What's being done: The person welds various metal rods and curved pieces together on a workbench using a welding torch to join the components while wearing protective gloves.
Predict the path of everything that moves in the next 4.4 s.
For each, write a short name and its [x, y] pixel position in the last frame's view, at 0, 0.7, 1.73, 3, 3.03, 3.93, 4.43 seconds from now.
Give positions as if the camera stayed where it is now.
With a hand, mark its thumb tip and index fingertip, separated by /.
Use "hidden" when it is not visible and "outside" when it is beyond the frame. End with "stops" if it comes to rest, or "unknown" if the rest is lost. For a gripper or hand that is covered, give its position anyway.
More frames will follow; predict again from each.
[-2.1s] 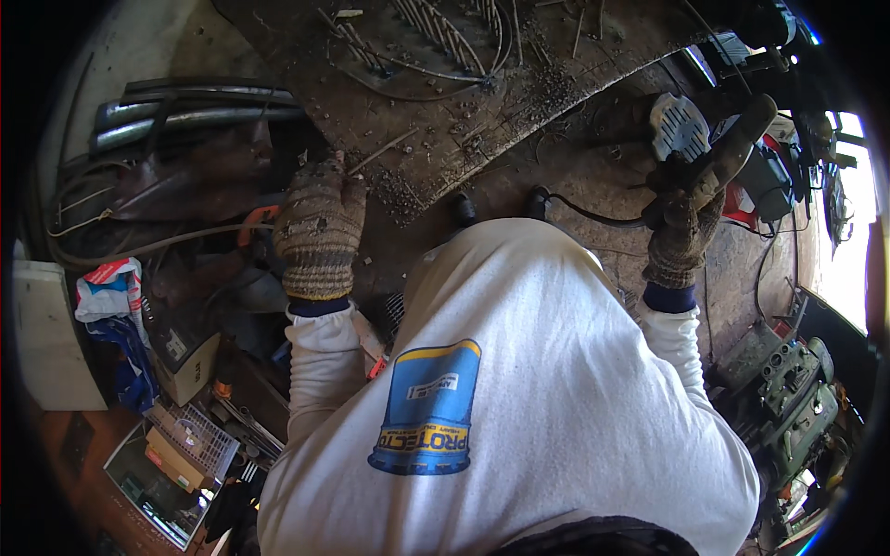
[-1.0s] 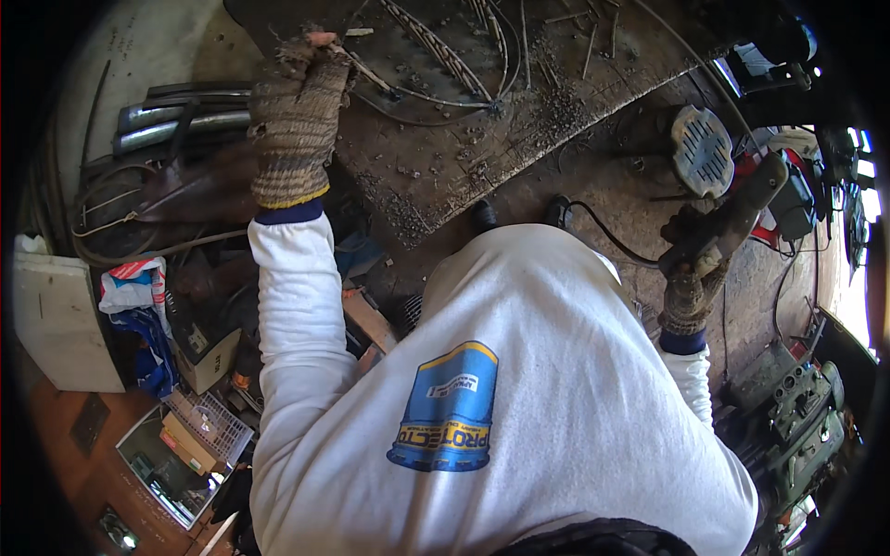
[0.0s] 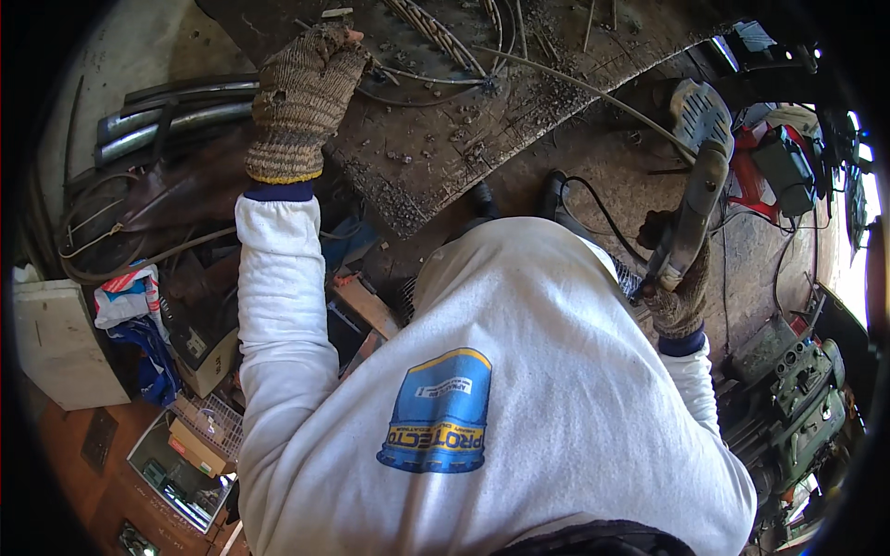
welding electrode holder with electrode: [694, 208] [690, 197] [683, 190] [668, 190] [666, 191] [640, 208] [614, 200]
right hand: [645, 294]/[681, 209] [643, 289]/[681, 195] [633, 284]/[673, 188] [627, 286]/[668, 185] [624, 286]/[664, 187] [593, 301]/[644, 198] [578, 286]/[637, 188]

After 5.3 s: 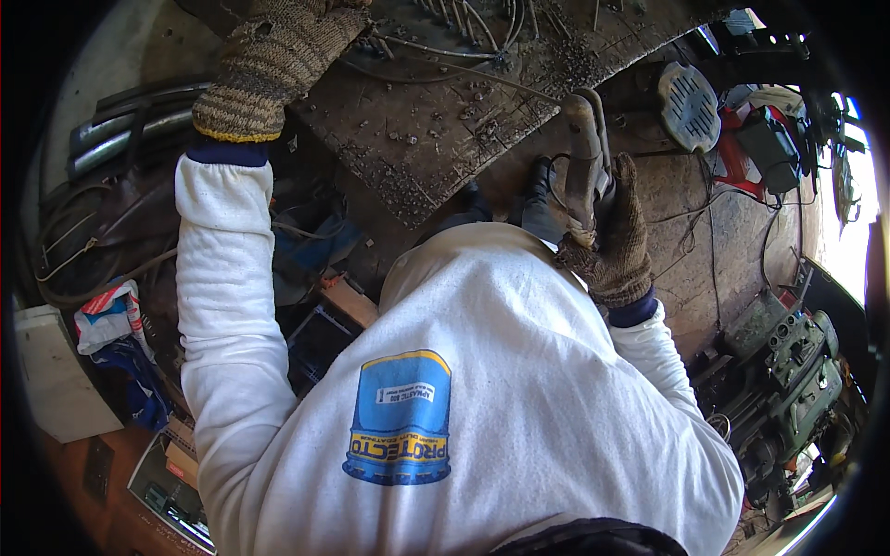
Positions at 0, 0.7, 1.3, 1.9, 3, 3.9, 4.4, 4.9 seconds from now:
welding electrode holder with electrode: [585, 158] [579, 156] [579, 154] [571, 167] [597, 143] [579, 189] [587, 190] [596, 190]
left hand: [369, 8]/[357, 4] [368, 8]/[356, 4] [371, 7]/[365, 3] [370, 6]/[358, 1] [358, 15]/outside [346, 22]/[350, 1] [355, 17]/outside [362, 11]/outside
right hand: [556, 255]/[615, 159] [557, 252]/[612, 157] [552, 254]/[613, 158] [548, 248]/[610, 159] [595, 224]/[607, 163] [564, 252]/[621, 157] [571, 259]/[632, 164] [571, 265]/[641, 170]

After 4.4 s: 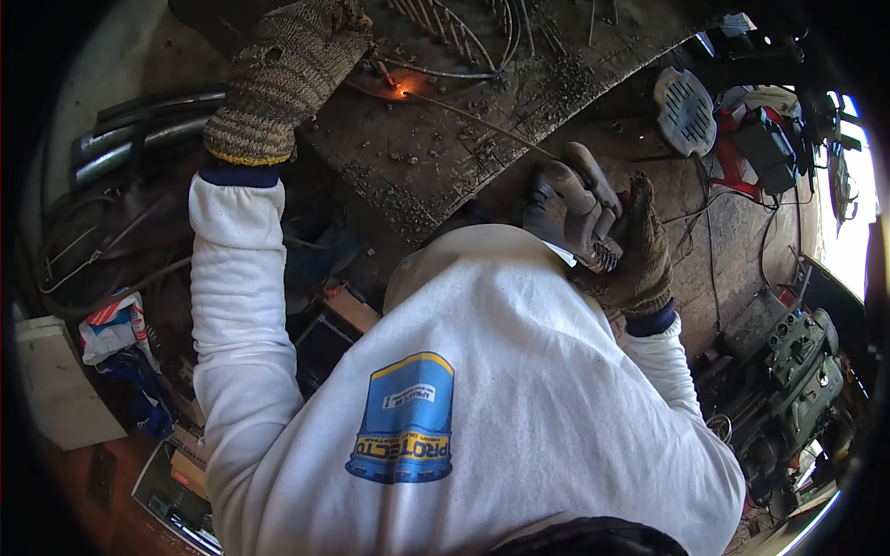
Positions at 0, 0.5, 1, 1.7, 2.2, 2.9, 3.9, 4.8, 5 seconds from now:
welding electrode holder with electrode: [584, 204] [593, 204] [592, 203] [600, 195] [600, 193] [599, 195] [588, 184] [576, 171] [575, 172]
right hand: [569, 271]/[628, 179] [569, 277]/[637, 183] [574, 274]/[632, 181] [571, 268]/[638, 178] [572, 270]/[639, 176] [570, 272]/[637, 178] [559, 265]/[623, 174] [558, 256]/[611, 161] [559, 253]/[612, 159]

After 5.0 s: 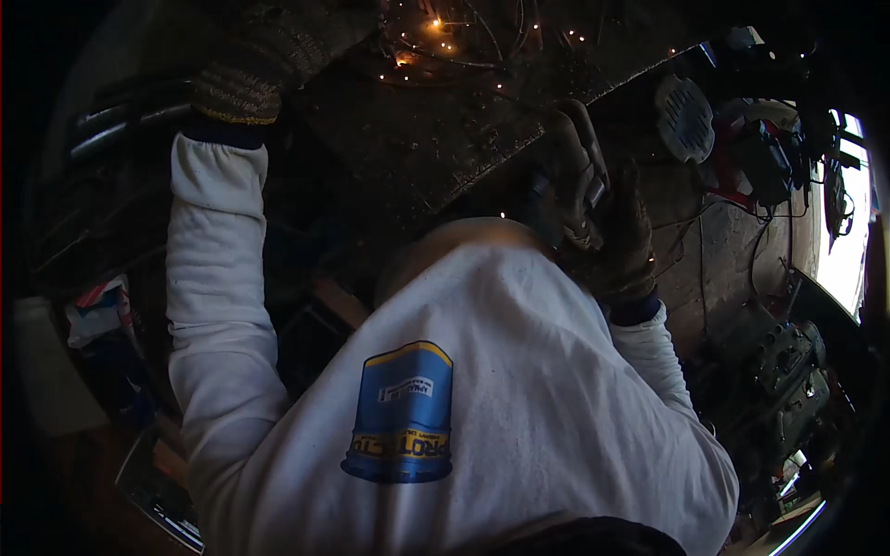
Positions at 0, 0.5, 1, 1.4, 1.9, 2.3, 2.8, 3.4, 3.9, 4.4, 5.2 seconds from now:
right hand: [556, 247]/[614, 156] [555, 246]/[603, 161] [551, 248]/[647, 157] [553, 253]/[624, 156] [551, 251]/[620, 154] [555, 243]/[615, 155] [560, 229]/[619, 154] [557, 242]/[632, 155] [552, 250]/[623, 152] [548, 245]/[613, 151] [548, 243]/[614, 147]

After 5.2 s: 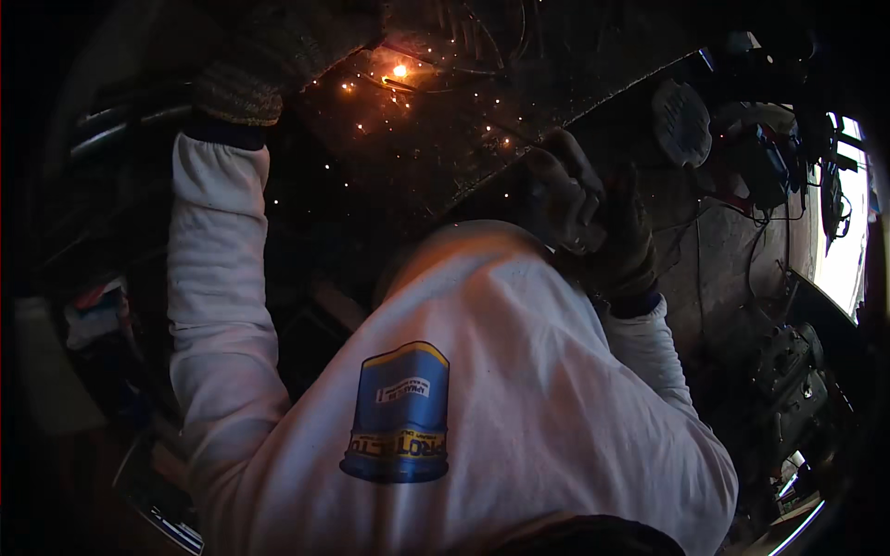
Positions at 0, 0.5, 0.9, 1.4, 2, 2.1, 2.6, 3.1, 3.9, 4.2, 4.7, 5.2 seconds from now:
welding electrode holder with electrode: [567, 188] [588, 198] [674, 209] [745, 196] [744, 195] [746, 194] [764, 143] [761, 87] [753, 78] [748, 69] stops
left hand: [380, 19]/[370, 16] [372, 19]/[382, 7] outside [355, 3]/outside [378, 14]/outside outside [477, 119]/[473, 88] [568, 74]/[558, 67] [561, 19]/[538, 11] outside outside outside
right hand: [546, 247]/[610, 152] [564, 265]/[640, 165] [615, 266]/[678, 187] [681, 240]/[720, 183] [685, 230]/[720, 187] [687, 231]/[720, 186] [721, 174]/[742, 138] [747, 133]/[741, 91] [746, 117]/[732, 80] [744, 112]/[729, 72] [742, 111]/[730, 76] [749, 108]/[732, 70]

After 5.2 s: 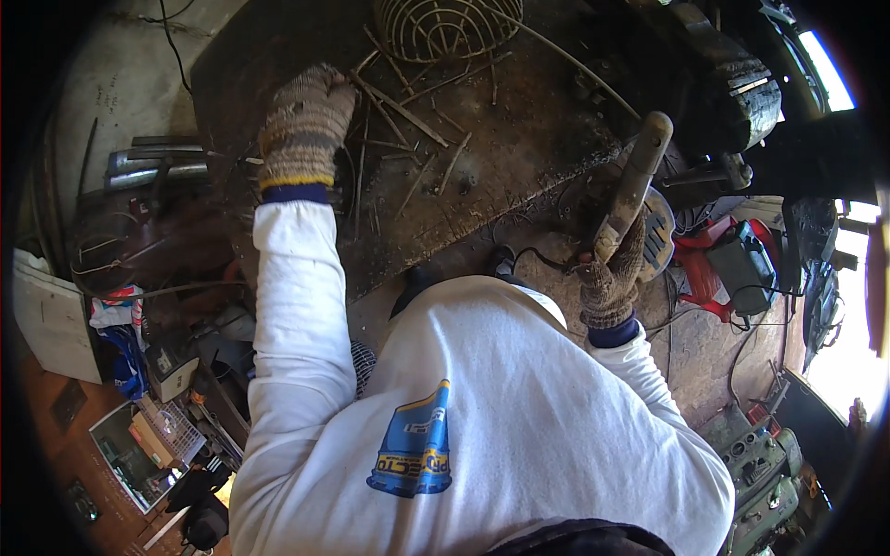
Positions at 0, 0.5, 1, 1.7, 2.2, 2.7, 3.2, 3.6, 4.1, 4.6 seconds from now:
welding electrode holder with electrode: [633, 185] [640, 196] [642, 197] [635, 210] [629, 220] [603, 218] [566, 240] [538, 313] [536, 343] [536, 343]
short thin metal rod: hidden hidden hidden hidden [353, 93] [340, 231] [275, 295] [268, 270] [238, 256] [242, 227]
left hand: [351, 82]/[336, 78] [412, 77]/[406, 73] [418, 89]/[408, 70] [419, 88]/[412, 72] [354, 142]/[378, 121] [324, 285]/[325, 260] [261, 315]/[257, 304] [251, 284]/[253, 272] [219, 259]/[217, 243] [229, 224]/[223, 206]

